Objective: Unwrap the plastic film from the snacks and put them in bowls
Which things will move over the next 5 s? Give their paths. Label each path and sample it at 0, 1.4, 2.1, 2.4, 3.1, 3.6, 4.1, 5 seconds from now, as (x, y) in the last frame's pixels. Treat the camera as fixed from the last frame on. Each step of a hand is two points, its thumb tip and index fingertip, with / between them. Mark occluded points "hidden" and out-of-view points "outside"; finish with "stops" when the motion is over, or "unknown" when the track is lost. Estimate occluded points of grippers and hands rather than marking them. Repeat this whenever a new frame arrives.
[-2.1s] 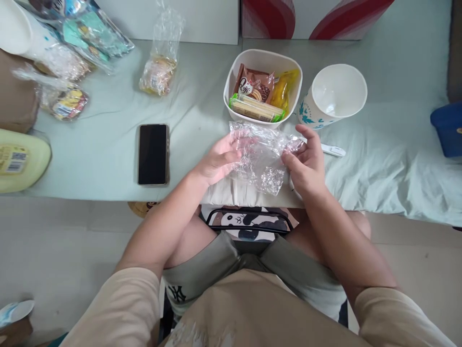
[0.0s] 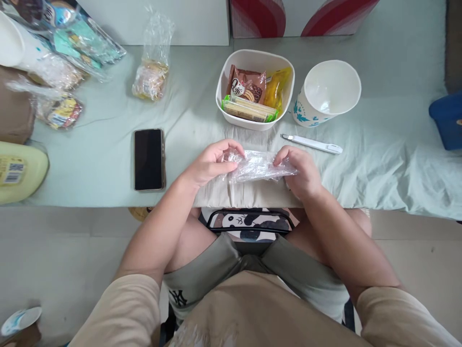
clear plastic film: (260, 166) (264, 156) (282, 154) (343, 65) (320, 94) stops
left hand: (240, 164)/(242, 155) (268, 164)/(267, 167) (254, 160)/(258, 164) (253, 161)/(256, 169) (250, 162)/(249, 174) (232, 137)/(238, 154) (222, 126)/(230, 145) (171, 150)/(158, 124)

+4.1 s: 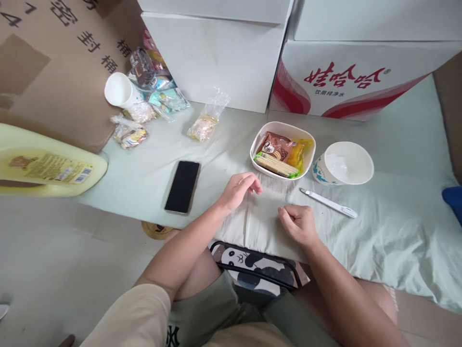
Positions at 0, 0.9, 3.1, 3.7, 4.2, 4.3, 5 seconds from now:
black smartphone: (183, 187) (187, 183) (203, 180) stops
clear plastic film: (209, 116) (209, 116) (209, 103) (276, 206) (275, 206) (274, 204) (269, 197)
yellow snack packet: (203, 127) (203, 127) (199, 111) (264, 203) (266, 203) (266, 201) (265, 194)
left hand: (256, 177)/(257, 191) (204, 181)/(200, 160) (215, 114)/(198, 102) (264, 217)/(265, 188) (267, 213)/(265, 190) (267, 213)/(265, 185) (254, 188)/(257, 172)
right hand: (278, 208)/(295, 223) (275, 210)/(291, 227) (274, 210)/(290, 224) (292, 220)/(297, 193) (281, 205)/(286, 192) (284, 206)/(283, 199) (283, 211)/(269, 202)

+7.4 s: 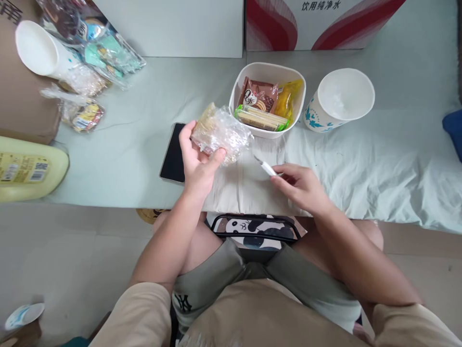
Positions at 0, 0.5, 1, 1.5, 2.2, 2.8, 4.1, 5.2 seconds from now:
clear plastic film: (222, 134) (261, 171) (248, 157) (266, 158) (262, 152) (250, 177) (257, 172) (255, 169)
yellow snack packet: (216, 131) (258, 171) (256, 171) (267, 158) (275, 157) (269, 162) (318, 154) (253, 77)
white utility knife: (273, 173) (316, 149) (319, 154) stops
left hand: (229, 153)/(197, 119) (239, 155)/(240, 152) (231, 152)/(223, 138) (222, 152)/(221, 149) (217, 143)/(220, 146) (216, 150)/(213, 134) (235, 146)/(236, 157) (240, 136)/(247, 124)
right hand: (271, 176)/(266, 175) (314, 153)/(311, 140) (280, 171)/(277, 174) (320, 159)/(306, 150) (306, 170)/(300, 172) (301, 178)/(287, 177) (302, 165)/(314, 134) (259, 85)/(270, 81)

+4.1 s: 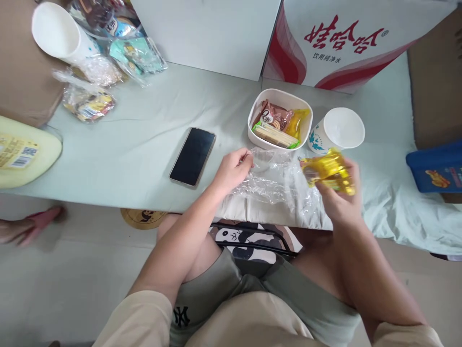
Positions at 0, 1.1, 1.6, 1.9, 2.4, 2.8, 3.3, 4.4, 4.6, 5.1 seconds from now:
clear plastic film: (274, 181) (273, 178) (273, 178) (273, 178) (273, 178) (275, 180) (273, 180) (279, 177) (281, 173) (284, 173)
yellow snack packet: (328, 171) (271, 100) (277, 102) stops
left hand: (252, 156)/(251, 166) (257, 148)/(263, 138) (257, 149)/(258, 131) (252, 166)/(247, 133) (252, 191)/(253, 179) (250, 198)/(250, 195) (248, 193)/(242, 193) (248, 192)/(238, 187) (242, 185)/(234, 184) (242, 164)/(233, 163)
right hand: (313, 179)/(325, 154) (276, 107)/(284, 105) (303, 145)/(296, 148) (274, 212)/(274, 184) (283, 209)/(275, 196) (289, 206)/(280, 192) (305, 227)/(297, 193) (316, 195)/(312, 199) (335, 187)/(329, 195) (340, 177)/(335, 183)

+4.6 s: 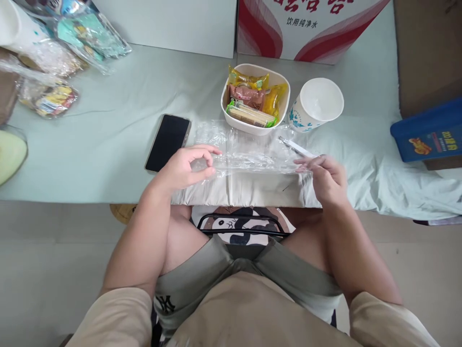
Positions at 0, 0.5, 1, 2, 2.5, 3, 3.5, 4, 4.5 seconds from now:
clear plastic film: (249, 152) (254, 153) (253, 149) (251, 168) (257, 163) (256, 157) (250, 146) (247, 167) (247, 169)
left hand: (215, 170)/(208, 170) (213, 148)/(206, 149) (225, 165)/(216, 164) (220, 157)/(213, 157) (221, 168)/(219, 155) (218, 153)/(212, 156) (212, 142)/(208, 149) (212, 156)/(211, 154) (210, 147)/(209, 157)
right hand: (310, 163)/(307, 173) (316, 153)/(313, 160) (299, 172)/(312, 140) (283, 183)/(285, 184) (297, 165)/(301, 169) (319, 158)/(313, 156) (300, 169)/(305, 146) (293, 181)/(281, 175) (290, 178)/(283, 179)

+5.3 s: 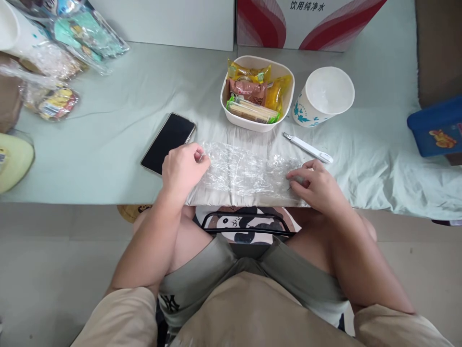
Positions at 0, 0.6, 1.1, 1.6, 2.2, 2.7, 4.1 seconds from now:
clear plastic film: (245, 172) (257, 184) (258, 191) (268, 159) (268, 175) (267, 169) (262, 159)
left hand: (205, 159)/(204, 158) (215, 160)/(218, 161) (242, 160)/(242, 151) (263, 163)/(264, 159) (247, 150)/(253, 148) (240, 142)/(246, 150) (251, 157)/(256, 151)
right hand: (294, 182)/(287, 179) (295, 178)/(294, 182) (259, 181)/(259, 174) (279, 150)/(283, 142) (277, 153)/(275, 155) (291, 147)/(279, 137) (272, 160)/(271, 169)

